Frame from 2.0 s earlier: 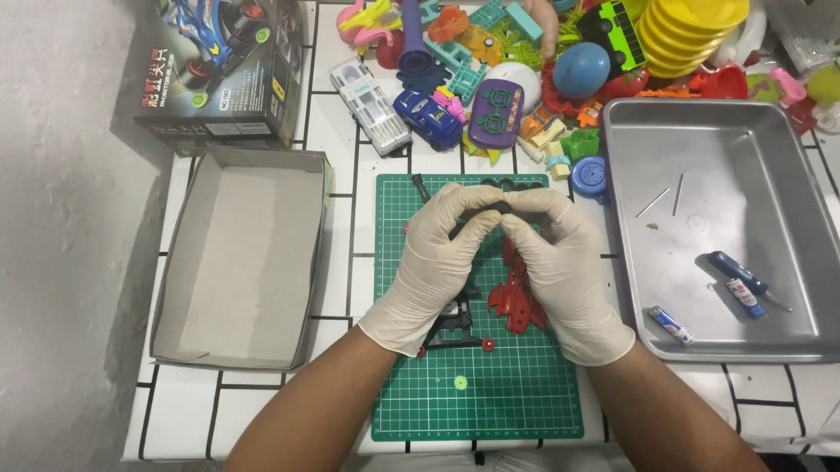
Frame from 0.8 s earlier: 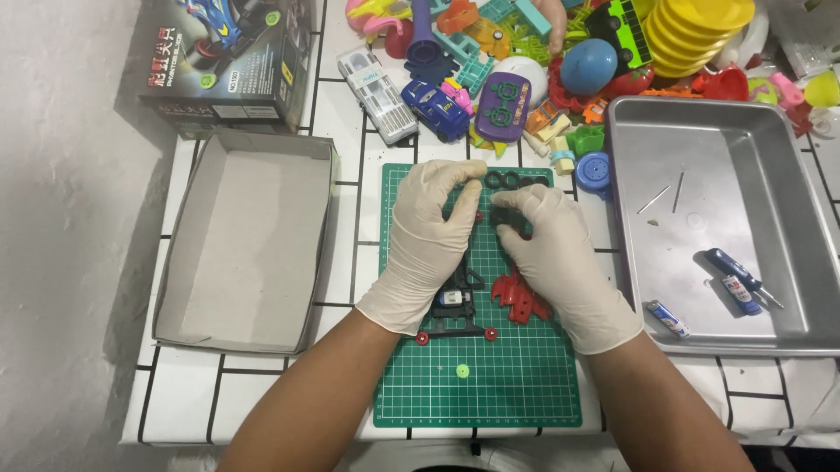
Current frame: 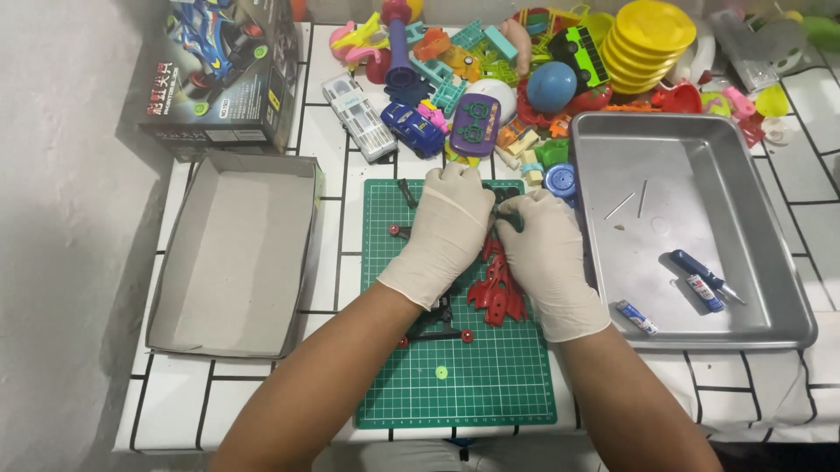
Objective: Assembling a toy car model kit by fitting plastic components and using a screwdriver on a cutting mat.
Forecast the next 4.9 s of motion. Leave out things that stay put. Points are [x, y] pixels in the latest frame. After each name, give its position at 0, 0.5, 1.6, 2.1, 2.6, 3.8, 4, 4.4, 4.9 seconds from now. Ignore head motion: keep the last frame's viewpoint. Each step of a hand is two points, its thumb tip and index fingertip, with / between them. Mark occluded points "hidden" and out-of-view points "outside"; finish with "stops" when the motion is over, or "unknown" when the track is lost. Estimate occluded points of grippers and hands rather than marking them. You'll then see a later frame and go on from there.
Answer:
black toy wheel: [511, 220] [494, 195] [474, 203] stops
left hand: [480, 208]/[480, 208] [477, 201]/[478, 192] [472, 205]/[474, 183] [478, 207]/[474, 183] stops
right hand: [504, 224]/[504, 215] [495, 208]/[501, 178] [473, 211]/[480, 186] [464, 216]/[478, 182] [473, 210]/[481, 183] [477, 214]/[486, 189] [475, 215]/[485, 189] [479, 213]/[484, 195] [480, 213]/[485, 199]

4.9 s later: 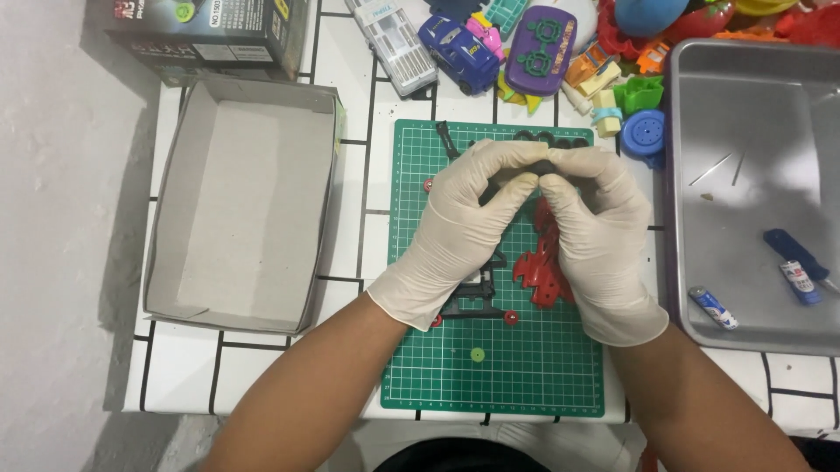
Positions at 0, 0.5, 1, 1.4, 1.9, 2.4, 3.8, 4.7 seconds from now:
black toy wheel: [542, 168] [535, 168] [545, 165] [552, 172] [546, 187] [546, 187] hidden hidden
black toy wheel: hidden hidden hidden [543, 145] [543, 145] [557, 148] [569, 175] [577, 186]
left hand: [541, 175]/[546, 147] [537, 171]/[537, 140] [524, 166]/[541, 143] [491, 164]/[504, 99] [509, 155]/[520, 143] [527, 154]/[528, 142] [543, 177]/[557, 142] [548, 184]/[582, 156]
right hand: [547, 177]/[556, 159] [528, 184]/[547, 146] [537, 177]/[559, 142] [559, 184]/[552, 153] [605, 185]/[573, 161] [576, 179]/[566, 153] [558, 175]/[577, 157] [550, 186]/[579, 145]

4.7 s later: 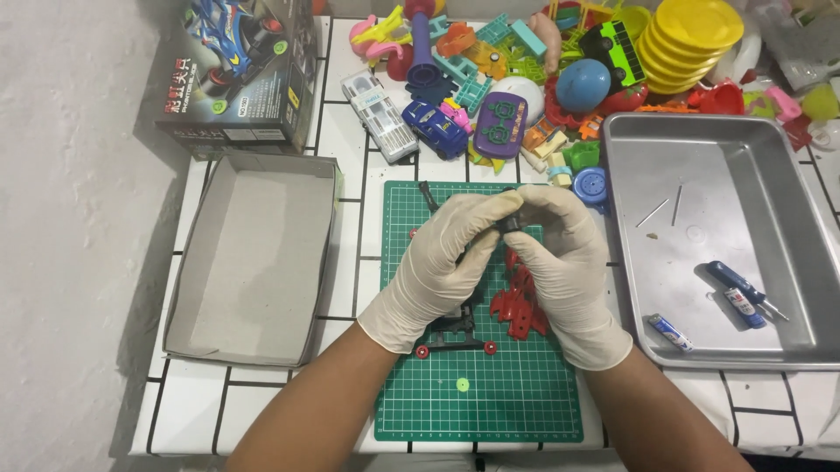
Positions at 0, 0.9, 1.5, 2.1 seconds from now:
black toy wheel: [511, 222] [510, 222] [508, 227] [506, 246]
left hand: [498, 224]/[518, 201] [508, 229]/[516, 198] [505, 229]/[508, 204] [499, 244]/[507, 221]
right hand: [506, 227]/[525, 195] [508, 231]/[523, 207] [499, 225]/[512, 197] [501, 235]/[502, 216]

